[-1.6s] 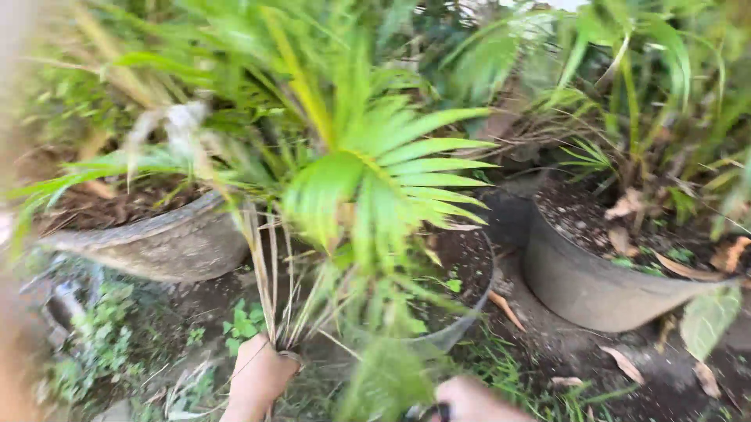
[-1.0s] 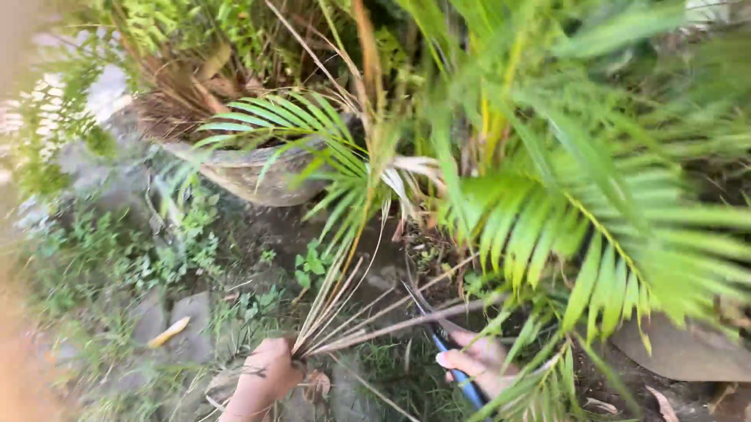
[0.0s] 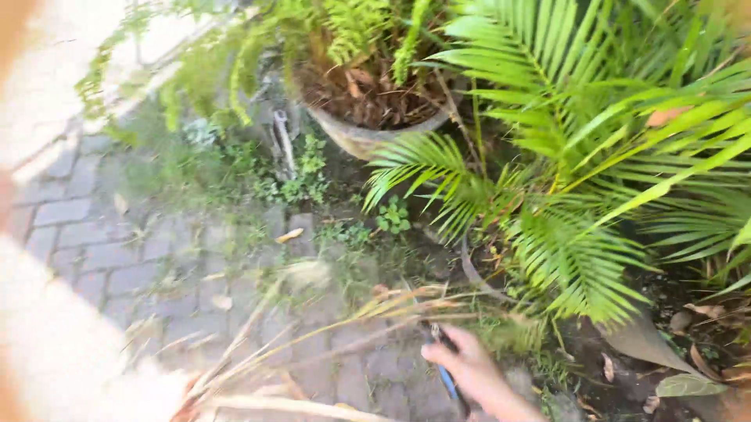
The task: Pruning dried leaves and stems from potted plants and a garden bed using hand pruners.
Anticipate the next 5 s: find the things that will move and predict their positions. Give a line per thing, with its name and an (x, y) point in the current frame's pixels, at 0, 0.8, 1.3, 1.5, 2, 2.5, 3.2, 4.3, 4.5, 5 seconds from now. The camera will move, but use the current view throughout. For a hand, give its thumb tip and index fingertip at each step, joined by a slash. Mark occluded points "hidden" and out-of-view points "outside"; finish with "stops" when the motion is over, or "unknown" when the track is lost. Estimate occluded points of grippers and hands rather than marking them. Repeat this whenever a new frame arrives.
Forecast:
black hand pruners: (444, 358) outside outside hidden hidden hidden hidden hidden hidden hidden
bunch of dried palm fronds: (241, 369) outside outside outside hidden hidden hidden hidden hidden hidden
left hand: outside/(200, 416) outside outside outside unknown
right hand: (428, 356)/(427, 347) outside outside unknown

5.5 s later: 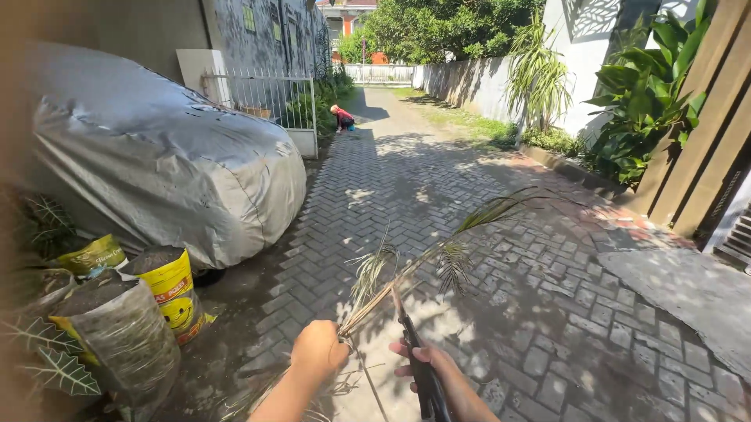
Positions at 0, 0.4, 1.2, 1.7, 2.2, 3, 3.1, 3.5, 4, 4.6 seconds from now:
black hand pruners: (414, 346) (379, 250) (353, 170) (345, 144) (350, 129) (352, 103) (353, 102) (349, 98) stops
bunch of dried palm fronds: (364, 312) (346, 237) (333, 167) (333, 145) (342, 132) (344, 107) (346, 107) (346, 104) (338, 101) (345, 103)
left hand: (338, 344)/(333, 340) (331, 251)/(327, 250) (325, 176)/(324, 177) (324, 152)/(323, 153) (335, 136)/(335, 136) (339, 113)/(338, 114) (341, 111)/(340, 112) (342, 108)/(341, 108) (334, 105)/(333, 105) (341, 106)/(341, 105)
right hand: (418, 351)/(403, 344) (380, 249)/(374, 250) (355, 171)/(346, 172) (346, 144)/(342, 145) (353, 128)/(347, 130) (355, 103)/(349, 105) (356, 102)/(350, 103) (352, 97)/(347, 99) stops

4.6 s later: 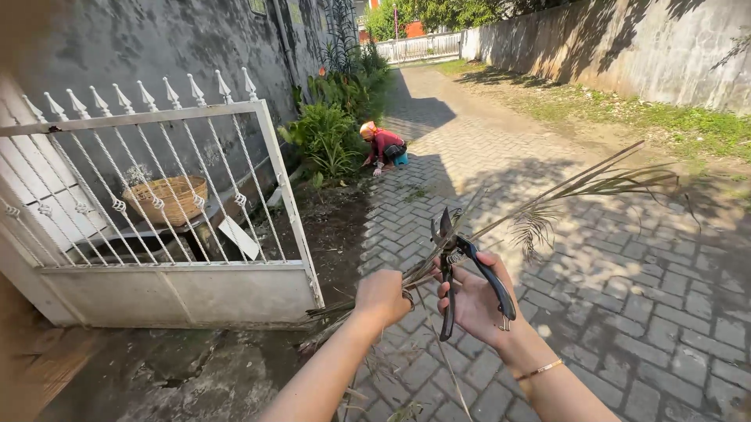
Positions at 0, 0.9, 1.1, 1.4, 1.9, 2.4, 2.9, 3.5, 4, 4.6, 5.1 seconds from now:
black hand pruners: (455, 256) (382, 157) (374, 150) (360, 144) (328, 143) (284, 140) (245, 127) (186, 110) (194, 182) (197, 181) (223, 167)
bunch of dried palm fronds: (420, 272) (369, 171) (361, 161) (349, 155) (319, 153) (275, 148) (234, 135) (168, 122) (178, 194) (179, 180) (184, 176)
left hand: (400, 299)/(396, 292) (360, 189)/(358, 189) (355, 180)/(352, 180) (342, 172)/(340, 173) (313, 170)/(311, 170) (271, 163)/(268, 164) (228, 149)/(224, 149) (159, 134)/(157, 134) (177, 208)/(167, 205) (184, 192)/(171, 188) (199, 189)/(197, 190)
right hand: (482, 251)/(439, 260) (391, 151)/(375, 161) (380, 145)/(367, 155) (364, 138)/(353, 147) (328, 137)/(320, 147) (284, 134)/(277, 144) (246, 122)/(239, 128) (189, 107)/(182, 114) (188, 180)/(191, 185) (193, 178)/(196, 184) (219, 163)/(219, 168)

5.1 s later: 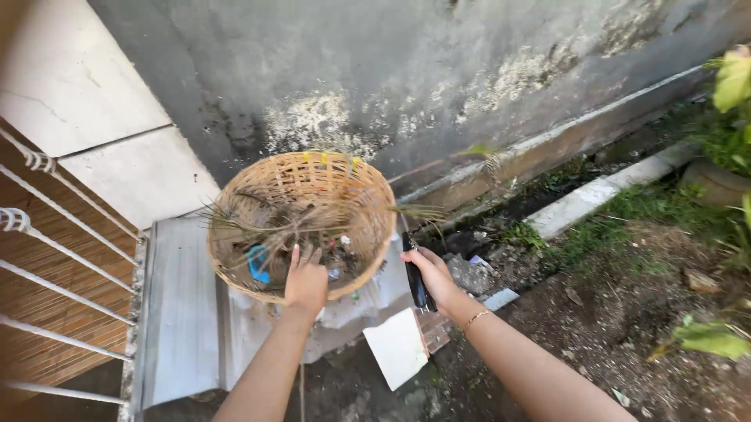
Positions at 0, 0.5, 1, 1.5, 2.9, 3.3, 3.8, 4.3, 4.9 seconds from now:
black hand pruners: (413, 264) (641, 359) outside hidden hidden hidden hidden outside outside
left hand: (318, 281)/(318, 273) (525, 299)/(535, 267) outside unknown
right hand: (406, 251)/(403, 254) (645, 343)/(615, 341) outside unknown

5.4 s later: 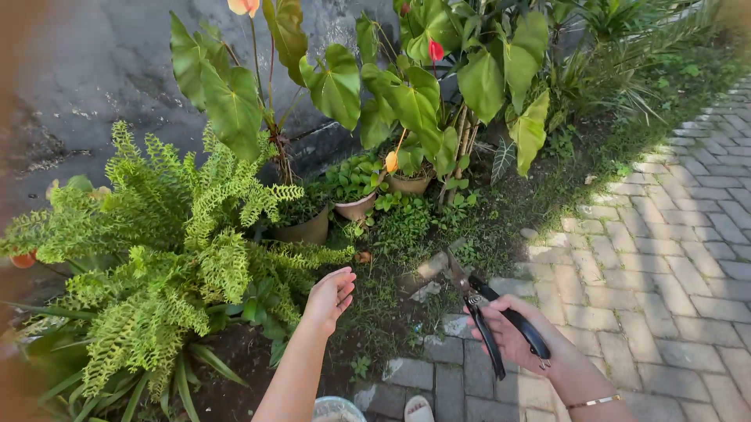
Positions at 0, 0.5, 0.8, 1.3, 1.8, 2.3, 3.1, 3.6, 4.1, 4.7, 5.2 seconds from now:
black hand pruners: (479, 302) (420, 211) (392, 189) (368, 167) (340, 166) (325, 156) (315, 152) (315, 153) (323, 163) (309, 151) (300, 152)
small dried brown plant scrap: hidden hidden hidden hidden (289, 150) (290, 153) (298, 162) (296, 160) (301, 173) hidden hidden
left hand: (346, 278)/(349, 271) (338, 209)/(339, 206) (322, 201)/(322, 200) (323, 188)/(324, 189) (297, 170)/(293, 171) (296, 154)/(296, 163) (299, 164)/(298, 169) (296, 162)/(297, 166) (300, 175)/(299, 180) (270, 154)/(268, 147) (271, 158)/(267, 160)
right hand: (497, 301)/(469, 309) (423, 207)/(416, 222) (395, 182)/(391, 197) (367, 164)/(369, 179) (340, 164)/(341, 176) (324, 157)/(326, 163) (313, 151)/(317, 158) (312, 152)/(314, 159) (324, 162)/(325, 169) (308, 151)/(308, 157) (295, 149)/(296, 156)

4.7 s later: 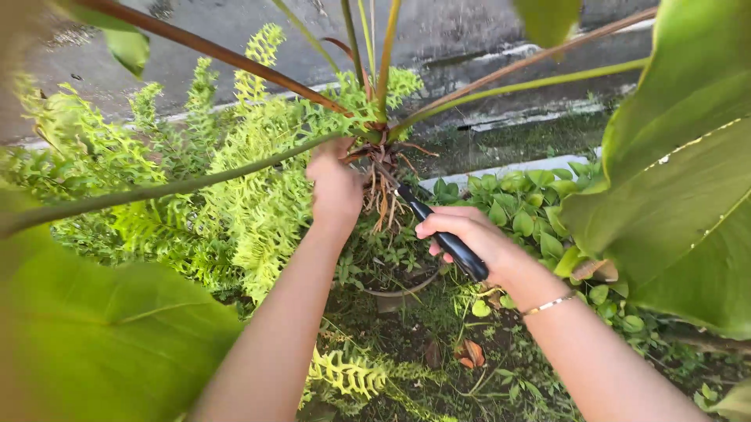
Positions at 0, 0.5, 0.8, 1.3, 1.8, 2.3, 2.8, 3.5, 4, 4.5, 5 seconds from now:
black hand pruners: (431, 220) (406, 208) (396, 200) (398, 200) (442, 238) (468, 270) (516, 339) hidden hidden (569, 386) outside
left hand: (341, 165)/(341, 144) (352, 153)/(344, 148) (349, 158)/(347, 147) (352, 162)/(349, 150) (349, 142)/(350, 143) (368, 241)/(380, 251) (400, 333)/(411, 336) unknown
right hand: (426, 226)/(423, 233) (395, 200)/(395, 209) (384, 194)/(388, 204) (387, 194)/(389, 202) (437, 241)/(434, 248) (469, 282)/(463, 288) (518, 350)/(508, 354) unknown

